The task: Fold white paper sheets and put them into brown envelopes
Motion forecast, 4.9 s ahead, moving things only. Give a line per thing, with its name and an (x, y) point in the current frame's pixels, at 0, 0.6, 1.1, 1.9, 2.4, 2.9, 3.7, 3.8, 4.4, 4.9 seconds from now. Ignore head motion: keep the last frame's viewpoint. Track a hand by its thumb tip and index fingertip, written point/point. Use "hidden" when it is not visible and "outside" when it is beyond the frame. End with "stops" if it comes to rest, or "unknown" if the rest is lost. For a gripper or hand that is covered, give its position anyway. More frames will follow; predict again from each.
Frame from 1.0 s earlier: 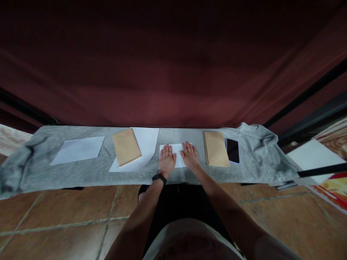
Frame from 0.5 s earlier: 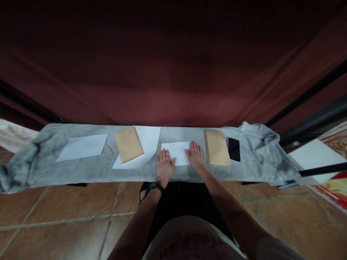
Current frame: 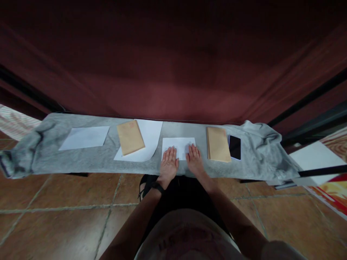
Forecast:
left hand: (177, 160)/(176, 150) (183, 167)/(181, 155) (178, 167)/(171, 155) (177, 151)/(174, 143) (169, 155)/(161, 147) (173, 150)/(172, 144) (171, 153)/(165, 140) (170, 153)/(165, 140) (182, 158)/(182, 150) (182, 157)/(180, 148)
right hand: (187, 156)/(189, 147) (185, 164)/(189, 153) (190, 165)/(194, 154) (182, 150)/(183, 142) (184, 148)/(186, 141) (177, 159)/(178, 146) (200, 153)/(202, 149) (201, 155)/(203, 149) (183, 158)/(182, 150) unknown

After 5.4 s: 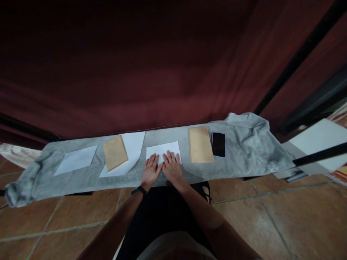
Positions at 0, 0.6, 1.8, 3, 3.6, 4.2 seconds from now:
left hand: (161, 165)/(159, 156) (161, 166)/(159, 157) (162, 156)/(163, 149) (165, 168)/(166, 158) (165, 171)/(161, 160) (156, 167)/(154, 157)
right hand: (163, 165)/(163, 155) (162, 165)/(163, 156) (165, 156)/(164, 150) (165, 163)/(166, 154) (170, 164)/(173, 153) (170, 161)/(172, 152)

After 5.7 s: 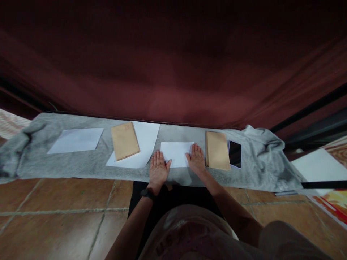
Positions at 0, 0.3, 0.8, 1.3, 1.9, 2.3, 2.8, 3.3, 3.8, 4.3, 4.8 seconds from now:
left hand: (170, 161)/(162, 152) (182, 172)/(179, 161) (184, 176)/(181, 169) (185, 176)/(182, 165) (190, 168)/(191, 159) (196, 157)/(197, 149) (195, 158)/(196, 150) (193, 174)/(196, 164) (192, 178)/(193, 168) (178, 169)/(176, 157) (176, 160)/(174, 150)
right hand: (187, 154)/(193, 146) (181, 161)/(179, 154) (162, 162)/(159, 157) (164, 152)/(163, 145) (190, 177)/(186, 169) (191, 176)/(186, 168) (195, 173)/(188, 171) (197, 173)/(192, 173) (190, 170)/(186, 163) (187, 163)/(187, 153) (181, 157)/(181, 149)

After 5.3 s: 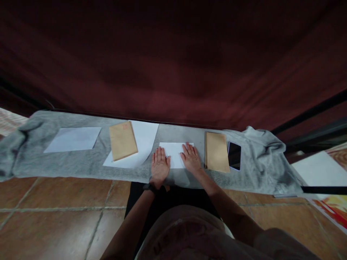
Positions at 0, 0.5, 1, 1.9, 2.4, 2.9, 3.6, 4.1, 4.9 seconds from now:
folded white paper sheet: (177, 155) (177, 155) (176, 155) (181, 149) (178, 154) stops
right hand: (181, 154)/(183, 146) (184, 153)/(190, 145) (186, 153)/(190, 145) (189, 150)/(187, 148) (196, 161)/(197, 153) (177, 156)/(176, 148) (182, 155)/(187, 146) (185, 155)/(188, 146) (177, 149)/(178, 142)

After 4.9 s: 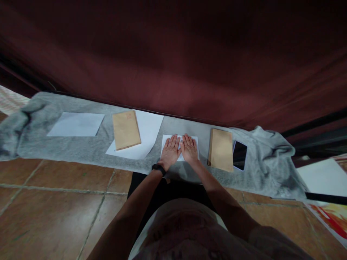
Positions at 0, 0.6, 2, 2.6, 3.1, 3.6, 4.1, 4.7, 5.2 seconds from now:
left hand: (180, 149)/(179, 139) (181, 148)/(175, 138) (173, 167)/(166, 154) (179, 170)/(176, 158) (179, 168)/(182, 156) (179, 157)/(179, 147) (178, 148)/(177, 139) stops
right hand: (182, 144)/(183, 137) (186, 148)/(193, 139) (188, 169)/(195, 157) (197, 167)/(192, 158) (183, 177)/(179, 166) (180, 153)/(179, 145) (183, 146)/(186, 137) (184, 146)/(192, 138) (182, 149)/(183, 141)

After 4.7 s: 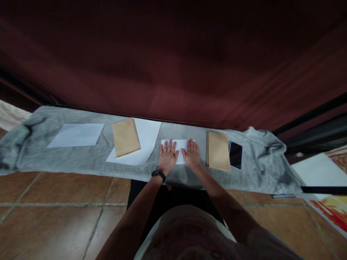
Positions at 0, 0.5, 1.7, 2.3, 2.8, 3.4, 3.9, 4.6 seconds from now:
left hand: (177, 152)/(175, 142) (177, 152)/(176, 144) (175, 154)/(167, 145) (172, 167)/(167, 157) (173, 167)/(167, 156) (173, 167)/(168, 156) (187, 157)/(186, 147) (195, 148)/(196, 141)
right hand: (183, 149)/(189, 142) (180, 152)/(181, 145) (188, 160)/(196, 150) (170, 162)/(167, 156) (163, 149)/(161, 142) (180, 158)/(178, 150) (194, 156)/(191, 149) (194, 165)/(190, 158)

